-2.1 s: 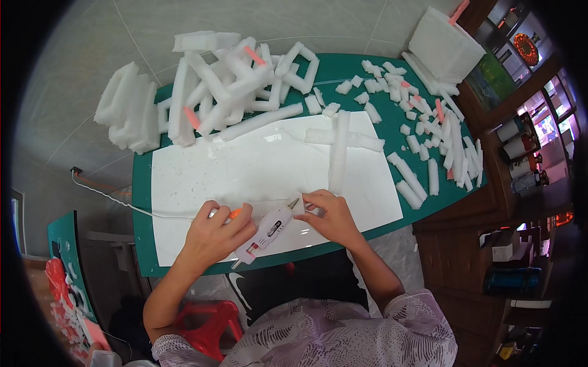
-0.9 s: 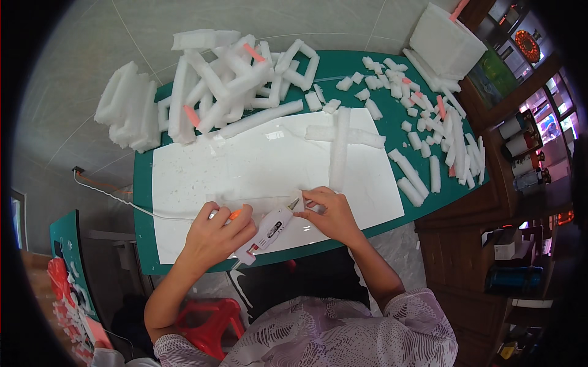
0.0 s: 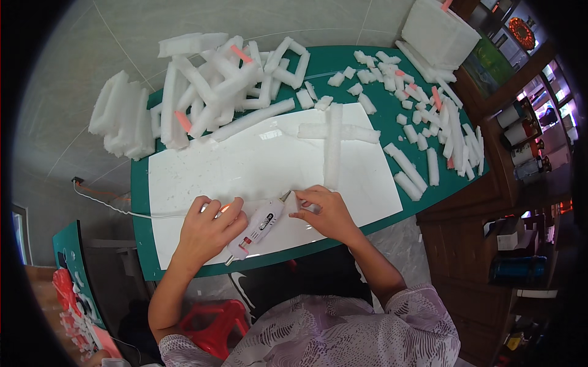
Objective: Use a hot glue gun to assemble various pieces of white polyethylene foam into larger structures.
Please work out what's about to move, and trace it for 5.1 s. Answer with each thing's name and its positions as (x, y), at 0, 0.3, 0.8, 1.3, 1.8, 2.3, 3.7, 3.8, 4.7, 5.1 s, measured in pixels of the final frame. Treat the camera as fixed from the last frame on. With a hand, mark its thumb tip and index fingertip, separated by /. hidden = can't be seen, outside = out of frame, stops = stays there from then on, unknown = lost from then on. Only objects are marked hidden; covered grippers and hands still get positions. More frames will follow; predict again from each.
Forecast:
white hot glue gun: (255, 228) (257, 227) (257, 229) (259, 232) (256, 237) (253, 243) (196, 251) (196, 252) (188, 252) (191, 250)
white foam frame assembly: (255, 205) (256, 204) (256, 204) (258, 205) (257, 206) (255, 206) (221, 229) stops
right hand: (292, 215)/(294, 193) (293, 215)/(294, 193) (292, 215)/(292, 192) (294, 215)/(293, 191) (292, 214)/(292, 192) (292, 215)/(293, 191) (315, 207)/(308, 174) (323, 209)/(318, 181) (423, 200)/(430, 184) (351, 240)/(363, 219)

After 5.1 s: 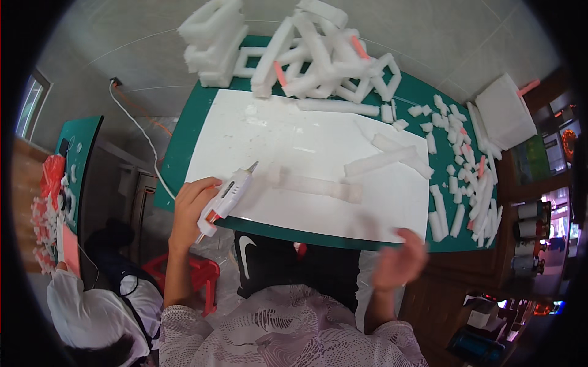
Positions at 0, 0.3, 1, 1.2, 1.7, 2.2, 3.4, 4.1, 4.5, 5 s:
white foam frame assembly: (315, 186) (315, 186) (324, 184) (325, 183) (326, 185) stops
left hand: (219, 209)/(214, 191) (221, 211)/(217, 193) (214, 194)/(220, 184) (212, 188)/(216, 184) (211, 189)/(214, 187) (207, 193)/(211, 190) (209, 191)/(212, 183) (208, 187)/(211, 178) (210, 192)/(213, 184) (209, 191)/(213, 187)
right hand: (387, 247)/(407, 232) (281, 201)/(294, 168) (270, 189)/(277, 169) (271, 188)/(276, 168) (271, 188)/(273, 166) (270, 187)/(271, 165) (270, 188)/(274, 167) stops

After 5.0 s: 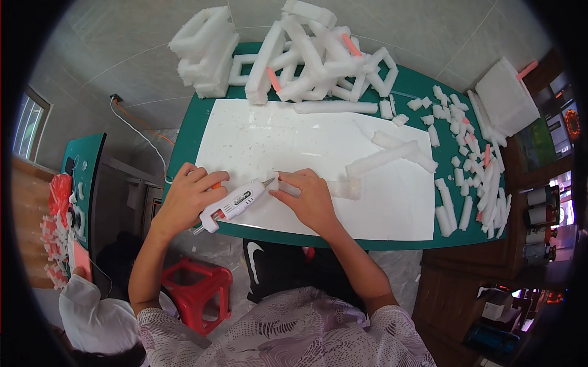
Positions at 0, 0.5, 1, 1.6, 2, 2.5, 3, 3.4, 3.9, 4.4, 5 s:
white hot glue gun: (231, 203) (236, 199) (193, 170) (215, 157) (223, 164) stops
white foam frame assembly: (332, 188) (336, 186) (312, 182) (311, 182) (321, 188) (313, 191) (313, 191) (313, 189) (306, 193) stops
long white foam strip: (382, 159) (382, 159) (382, 159) (382, 159) (382, 159) (382, 159) (378, 160) (383, 150) (310, 179) stops
left hand: (213, 199)/(217, 195) (214, 196)/(217, 189) (186, 172)/(187, 159) (193, 171)/(204, 150) (204, 181)/(195, 162) (213, 193)/(213, 186) (268, 207)/(252, 177) (270, 200)/(257, 172) (275, 199)/(262, 169) (275, 199)/(262, 169) (269, 198)/(270, 179)
right hand: (273, 192)/(278, 174) (275, 190)/(280, 174) (260, 191)/(265, 170) (259, 202)/(272, 169) (288, 217)/(286, 192) (467, 217)/(471, 206) (401, 160)/(393, 142) (400, 168)/(392, 145) (342, 188)/(327, 169) (346, 187)/(332, 167) (345, 191)/(330, 161)

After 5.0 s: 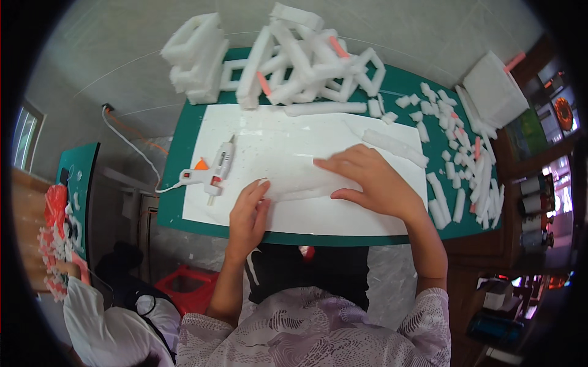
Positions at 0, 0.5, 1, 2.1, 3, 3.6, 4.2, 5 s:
white foam frame assembly: (301, 193) (314, 192) stops
long white foam strip: (305, 179) (318, 178) (317, 179) stops
left hand: (264, 200)/(266, 182) (261, 199)/(260, 181) (258, 200)/(255, 182) (263, 176)/(254, 170) (264, 179)/(265, 179) stops
right hand: (339, 190)/(324, 161) (352, 195)/(353, 154) (353, 190)/(354, 156) (357, 172)/(350, 164) (357, 170)/(347, 165) unknown

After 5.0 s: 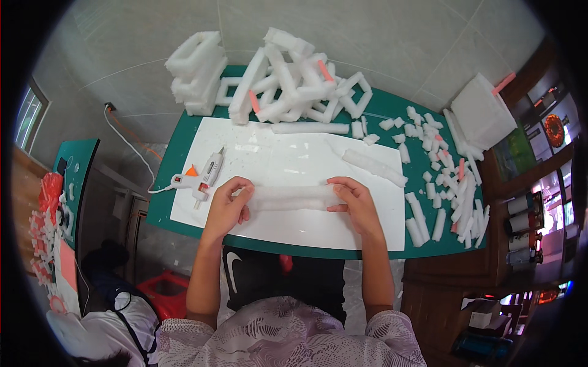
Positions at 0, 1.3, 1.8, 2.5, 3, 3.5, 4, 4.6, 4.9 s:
white foam frame assembly: (292, 202) (399, 165) (359, 90) (386, 114) stops
long white foam strip: (292, 192) (418, 158) (359, 82) (396, 116) stops
left hand: (248, 185)/(251, 188) (250, 210)/(252, 214) (251, 216)/(254, 222) (233, 210)/(235, 225) (240, 209)/(242, 217) (241, 209)/(242, 217) (352, 266)/(369, 277) (365, 270)/(377, 262) (302, 244)/(307, 242)
right hand: (334, 186)/(326, 180) (403, 203)/(410, 189) (365, 113)/(378, 94) (358, 265)/(367, 259) (449, 247)/(452, 237) (434, 261)/(437, 251) (347, 296)/(340, 283) (374, 284)/(386, 260) (410, 216)/(427, 199)

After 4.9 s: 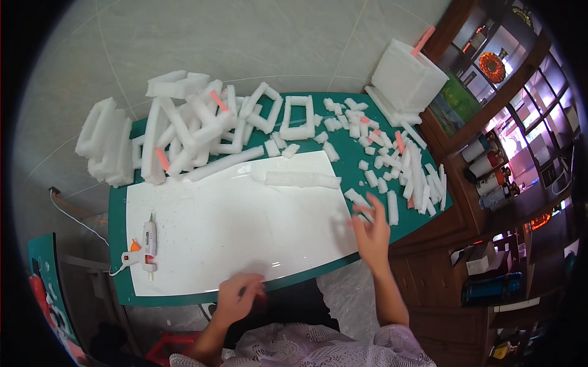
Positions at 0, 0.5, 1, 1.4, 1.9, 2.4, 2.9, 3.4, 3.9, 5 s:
white foam frame assembly: (298, 118) (302, 117) (311, 105) (259, 98) stops
long white foam strip: (310, 117) (314, 114) (318, 98) (268, 94) (269, 99) stops
left hand: (255, 282)/(259, 278) (233, 276)/(233, 272) (236, 278)/(236, 273) (234, 277)/(234, 274) (234, 280)/(235, 273) stops
right hand: (353, 216)/(366, 193) (308, 121)/(324, 112) (327, 112)/(330, 112) (282, 110)/(282, 109) (331, 161)/(328, 155) (312, 227)/(310, 210) stops

